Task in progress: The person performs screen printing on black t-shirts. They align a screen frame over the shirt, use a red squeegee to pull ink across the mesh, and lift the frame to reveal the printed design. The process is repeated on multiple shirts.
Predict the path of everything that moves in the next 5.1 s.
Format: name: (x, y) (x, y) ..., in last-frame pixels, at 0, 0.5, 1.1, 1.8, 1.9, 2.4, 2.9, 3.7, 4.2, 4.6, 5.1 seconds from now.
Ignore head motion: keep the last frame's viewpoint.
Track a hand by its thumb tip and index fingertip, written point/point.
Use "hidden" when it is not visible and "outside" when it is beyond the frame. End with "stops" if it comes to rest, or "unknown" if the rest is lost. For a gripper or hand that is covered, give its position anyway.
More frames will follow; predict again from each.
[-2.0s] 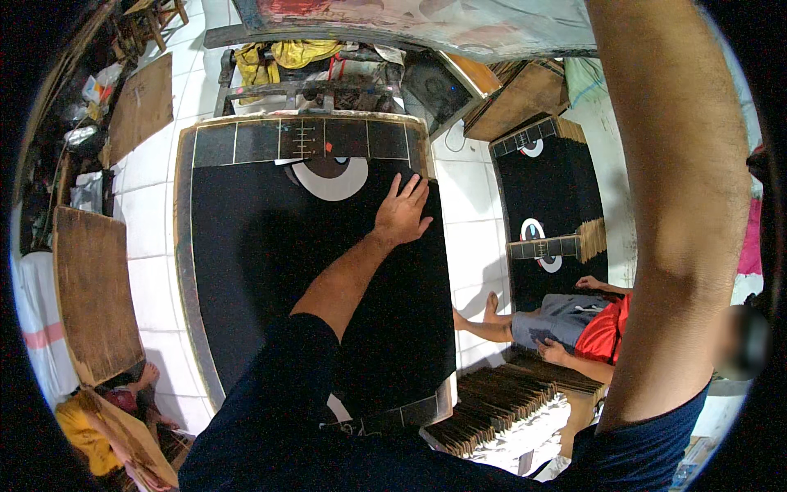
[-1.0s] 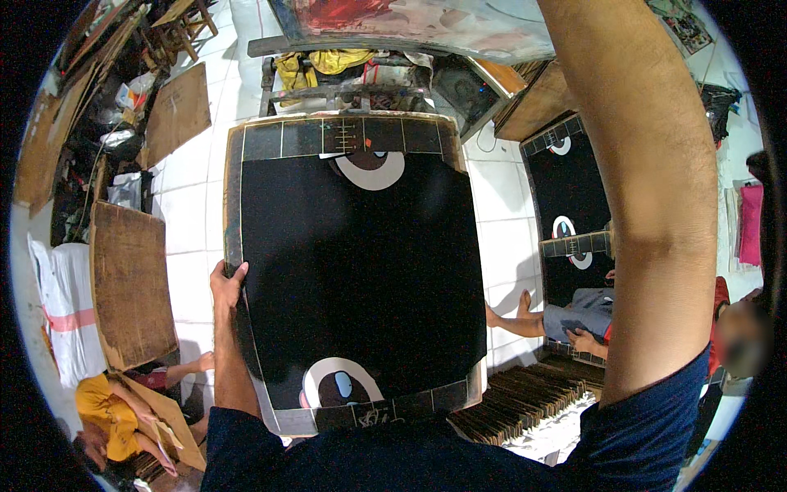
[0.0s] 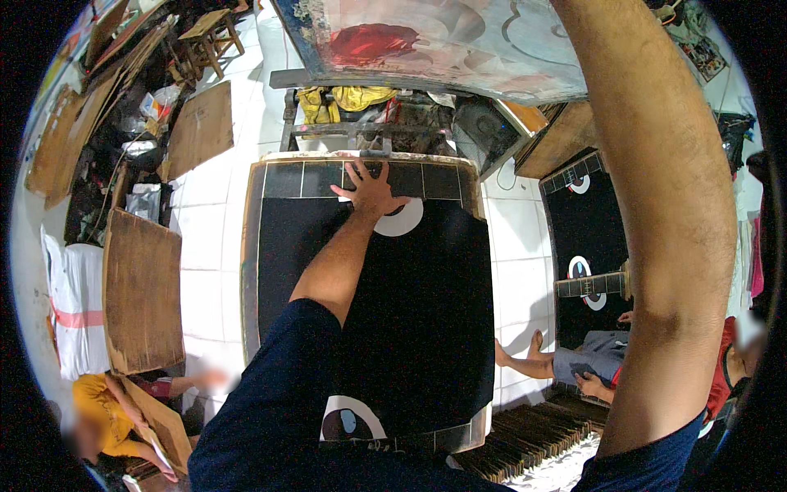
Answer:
wooden screen printing frame: (449, 44) (451, 48) (444, 82) (408, 235) (404, 228) (401, 230) (396, 232) (394, 233) (394, 250) (408, 168) (425, 104)
small red-inked squeegee: hidden hidden hidden (362, 198) (355, 178) (354, 178) (368, 225) (365, 206) (390, 280) (451, 76) (500, 6)
board with black eye-print shirt: (373, 295) (372, 297) (353, 344) stops
left hand: (410, 201)/(383, 162) (412, 198)/(384, 163) (285, 165)/(296, 161) (356, 338)/(312, 307) (358, 338)/(312, 305) unknown
right hand: outside outside outside (375, 203)/(366, 188) (367, 188)/(357, 173) (364, 192)/(356, 173) (380, 227)/(371, 213) (380, 215)/(367, 196) (401, 289)/(391, 269) (456, 106)/(471, 72) (501, 7)/outside

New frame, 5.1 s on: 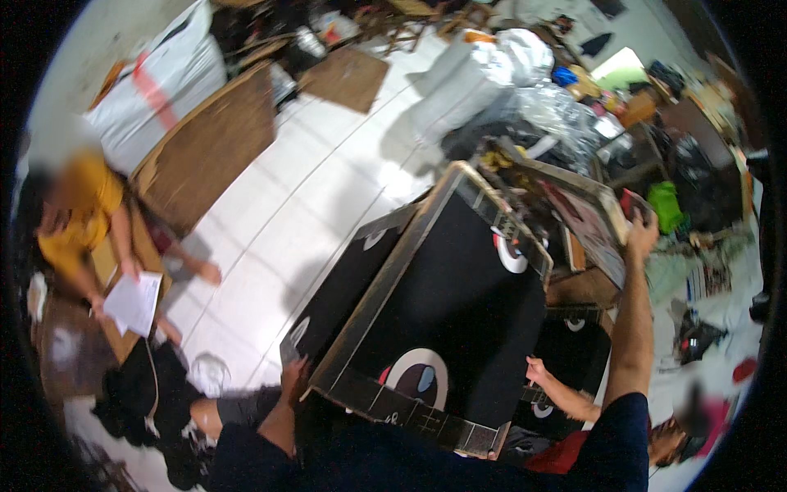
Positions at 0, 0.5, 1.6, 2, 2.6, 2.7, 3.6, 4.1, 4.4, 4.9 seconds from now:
wooden screen printing frame: (578, 219) (588, 220) (594, 208) (592, 208) (603, 224) (600, 232) (602, 238) (606, 241) (608, 243) (611, 247)
small red-inked squeegee: (636, 205) (648, 200) (635, 170) (634, 173) hidden hidden hidden hidden hidden hidden
board with black eye-print shirt: (344, 289) (344, 300) (484, 330) (436, 303) (439, 295) (454, 310) (448, 323) (451, 319) (449, 320) (466, 313)
left hand: (307, 363)/(307, 356) (272, 368)/(270, 362) (511, 416)/(522, 404) (445, 384)/(441, 359) (291, 303)/(296, 323) (318, 306)/(320, 322) (345, 339)/(325, 322) (348, 327)/(328, 308) (347, 326)/(326, 303) (381, 313)/(358, 277)
right hand: (637, 207)/(645, 205) (645, 199)/(659, 203) (631, 175)/(638, 168) (630, 177)/(639, 170) (643, 189)/(652, 182) (643, 196)/(650, 190) (643, 182)/(648, 183) (650, 178)/(657, 176) unknown

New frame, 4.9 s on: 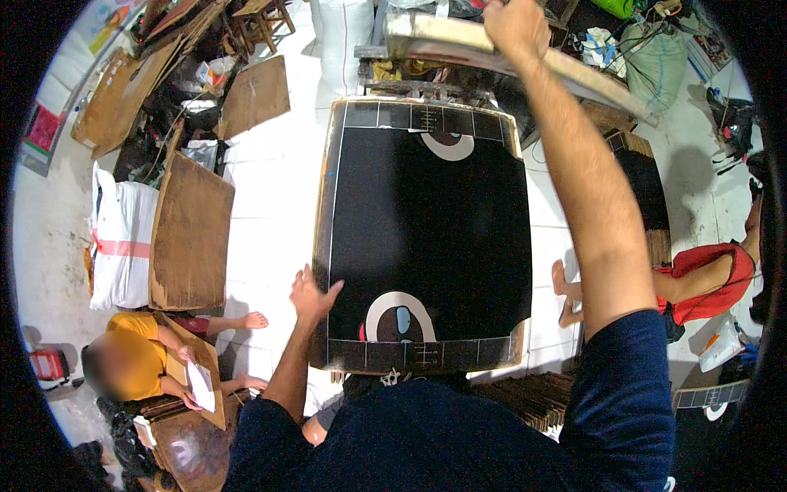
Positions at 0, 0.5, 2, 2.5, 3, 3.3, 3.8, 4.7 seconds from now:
wooden screen printing frame: (516, 61) (472, 159) (458, 161) (453, 159) (459, 161) (468, 144) (493, 54) (512, 54)
small red-inked squeegee: hidden (456, 161) (431, 142) (422, 119) (440, 163) (473, 148) (512, 6) outside
board with black eye-print shirt: (424, 231) (416, 245) stops
left hand: (343, 279)/(311, 261) (371, 209)/(390, 215) (413, 242)/(383, 213) (411, 241)/(385, 211) (411, 237)/(388, 209) (420, 199)/(380, 164) (307, 316)/(311, 324) (325, 364)/(324, 364)
right hand: outside (460, 164)/(463, 153) (436, 145)/(431, 133) (425, 124)/(420, 111) (453, 173)/(443, 155) (473, 157)/(476, 142) (511, 15)/(521, 1) outside

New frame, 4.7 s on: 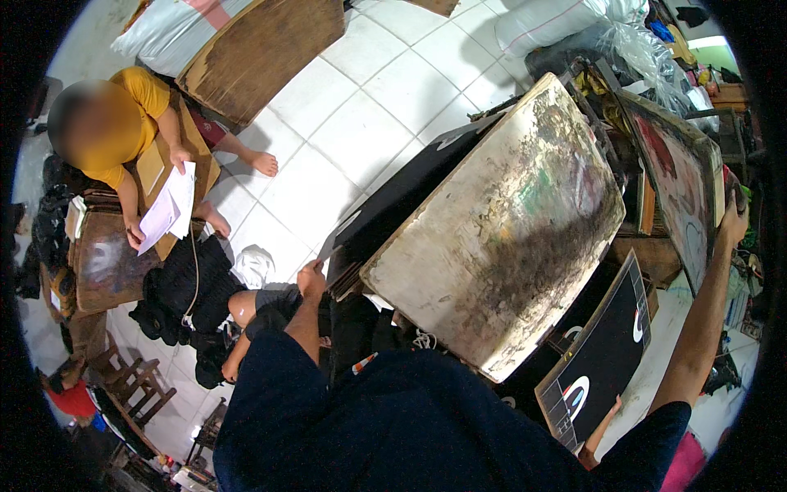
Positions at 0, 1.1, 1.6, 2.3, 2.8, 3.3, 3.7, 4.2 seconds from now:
wooden screen printing frame: (670, 184) (664, 147) (671, 167) (680, 208) (684, 223) (688, 213) (690, 204) (613, 230)
small red-inked squeegee: (734, 191) (722, 138) (728, 166) hidden hidden hidden (724, 186) (613, 228)
board with black eye-print shirt: (400, 203) (508, 246) (472, 190) (512, 247) (510, 243) (511, 237) (519, 232) (525, 245)
left hand: (321, 264)/(319, 262) (552, 381)/(564, 366) (308, 206)/(302, 215) (374, 221)/(365, 233) (390, 255)/(371, 234) (391, 247)/(368, 220) (407, 230)/(381, 204) (532, 179)/(527, 196)
right hand: (732, 190)/(741, 199) (719, 138)/(727, 141) (722, 159)/(730, 163) (725, 190)/(730, 193) (735, 180)/(739, 182) (741, 172)/(744, 179) (722, 183)/(727, 188) (611, 234)/(616, 228)

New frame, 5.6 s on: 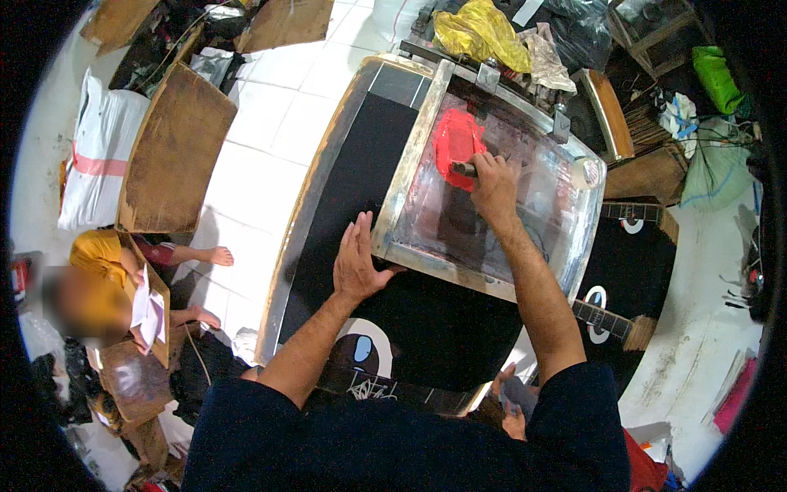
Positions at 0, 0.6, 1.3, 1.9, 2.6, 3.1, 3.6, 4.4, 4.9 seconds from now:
wooden screen printing frame: (488, 181) (489, 182) (493, 194) (554, 139) (580, 85) (589, 82) (588, 79) (599, 63) (616, 86)
small red-inked squeegee: (466, 169) (474, 146) (477, 193) (632, 97) (678, 50) (681, 43) (677, 25) outside outside
board with black eye-print shirt: hidden hidden hidden hidden (320, 244) (315, 247) (289, 227) (324, 311) (363, 214)
left hand: (400, 265)/(369, 215) (400, 265)/(379, 224) (399, 259)/(383, 219) (365, 182)/(324, 123) (298, 327)/(291, 319) (273, 330)/(272, 324) (252, 297)/(251, 293) (420, 422)/(428, 407) (231, 290)/(229, 298)
right hand: (480, 175)/(474, 162) (480, 154)/(476, 134) (484, 211)/(482, 184) (633, 125)/(648, 95) (678, 53)/(693, 52) (678, 41)/(693, 43) (675, 27)/(685, 25) outside (672, 15)/outside

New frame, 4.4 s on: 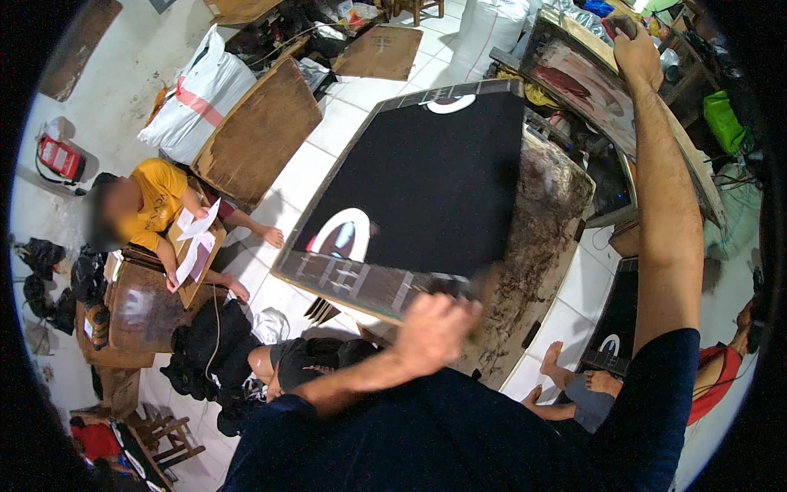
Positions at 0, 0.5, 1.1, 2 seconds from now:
wooden screen printing frame: (596, 89) (600, 93) (609, 119) (617, 133)
board with black eye-print shirt: (418, 191) (427, 203) (470, 250) (462, 243)
left hand: (463, 327)/(475, 301) (297, 234)/(288, 245) (326, 255)/(324, 271) (342, 269)/(321, 251)
right hand: (617, 29)/(626, 21) (624, 41)/(628, 31) (627, 39)/(636, 37) (624, 22)/(645, 29)

